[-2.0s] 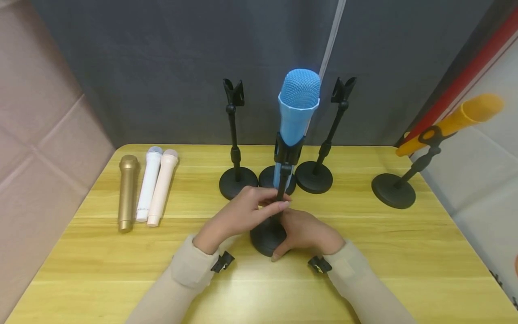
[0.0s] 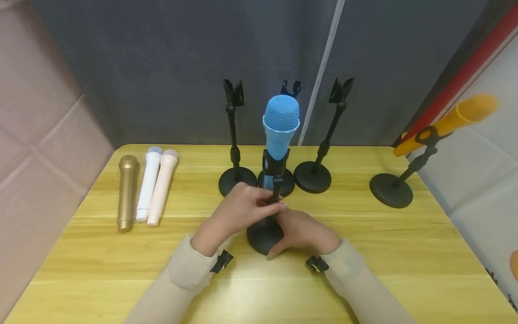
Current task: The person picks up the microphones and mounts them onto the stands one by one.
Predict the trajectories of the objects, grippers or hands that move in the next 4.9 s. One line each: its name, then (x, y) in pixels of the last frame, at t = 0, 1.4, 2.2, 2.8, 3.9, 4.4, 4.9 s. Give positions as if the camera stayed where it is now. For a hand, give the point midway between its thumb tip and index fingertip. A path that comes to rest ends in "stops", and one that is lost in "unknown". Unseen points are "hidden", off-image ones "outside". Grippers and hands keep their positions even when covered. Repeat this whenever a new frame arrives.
blue microphone: (277, 147) (276, 166) (280, 165) stops
left hand: (282, 209) (277, 209) (281, 212) (279, 209) (280, 207) (276, 213) (268, 237)

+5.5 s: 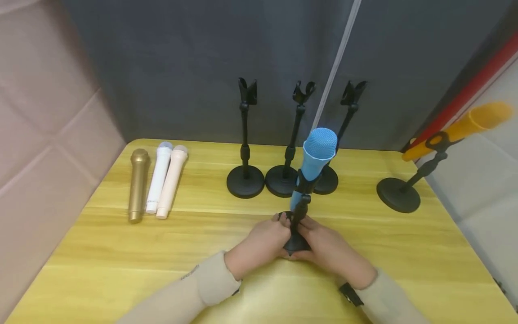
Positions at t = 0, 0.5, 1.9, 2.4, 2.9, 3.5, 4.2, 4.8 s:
blue microphone: (312, 167) (335, 168) (398, 138) (398, 126) (396, 122) stops
black microphone stand: (299, 212) (320, 212) (375, 180) (376, 167) (376, 161) stops
left hand: (290, 241) (306, 237) (359, 213) (364, 198) (360, 193) (351, 216) (274, 194) (194, 167)
right hand: (290, 240) (311, 244) (361, 214) (364, 200) (361, 192) (362, 191) (353, 185) (350, 176)

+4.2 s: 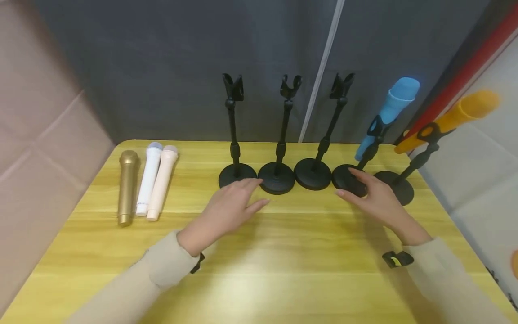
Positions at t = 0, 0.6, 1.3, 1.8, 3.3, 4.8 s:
pale pink microphone: (162, 183) (162, 183) (162, 183) (162, 183) (166, 182) (173, 183)
black microphone stand: (325, 143) (325, 143) (325, 143) (325, 143) (325, 143) (325, 160)
left hand: (265, 192) (182, 167) (161, 165) (167, 170) (167, 179) (181, 185)
right hand: (345, 180) (342, 171) (334, 158) (332, 149) (321, 143) (319, 171)

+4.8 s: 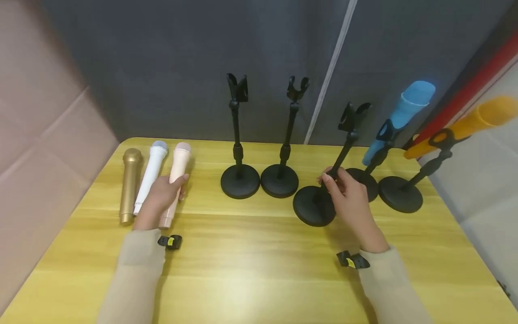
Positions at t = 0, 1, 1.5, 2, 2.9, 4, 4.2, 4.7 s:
pale pink microphone: (175, 184) (186, 157) (211, 151) (242, 144) (266, 115) (270, 117) stops
black microphone stand: (333, 173) (321, 180) (313, 183) (300, 186) (279, 192) (272, 195) stops
left hand: (183, 186) (189, 155) (214, 153) (248, 149) (279, 124) (283, 126) stops
right hand: (324, 176) (312, 185) (303, 189) (290, 193) (269, 202) (261, 206) stops

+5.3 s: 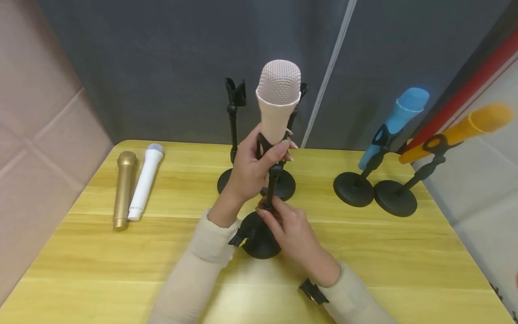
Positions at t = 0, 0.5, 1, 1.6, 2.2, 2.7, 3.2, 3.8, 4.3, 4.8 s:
left hand: (287, 138) (284, 137) (269, 149) (273, 213) stops
right hand: (259, 211) (257, 212) (260, 216) (259, 230) (264, 242) (264, 243) (263, 242) (263, 240) stops

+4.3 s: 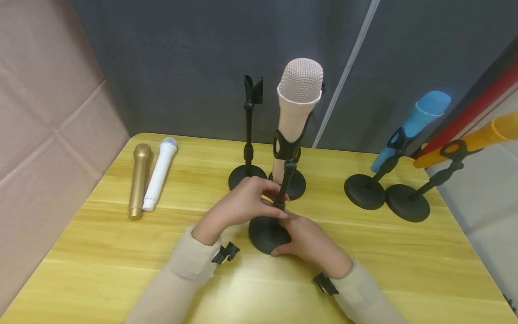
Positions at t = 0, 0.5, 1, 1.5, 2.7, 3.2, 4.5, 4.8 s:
pale pink microphone: (291, 126) (292, 126) (290, 126) (291, 126) (294, 141) (292, 149) (284, 162) (285, 163)
left hand: (287, 211) (286, 209) (282, 208) (291, 208) (293, 204) (295, 200) (284, 208) (283, 210)

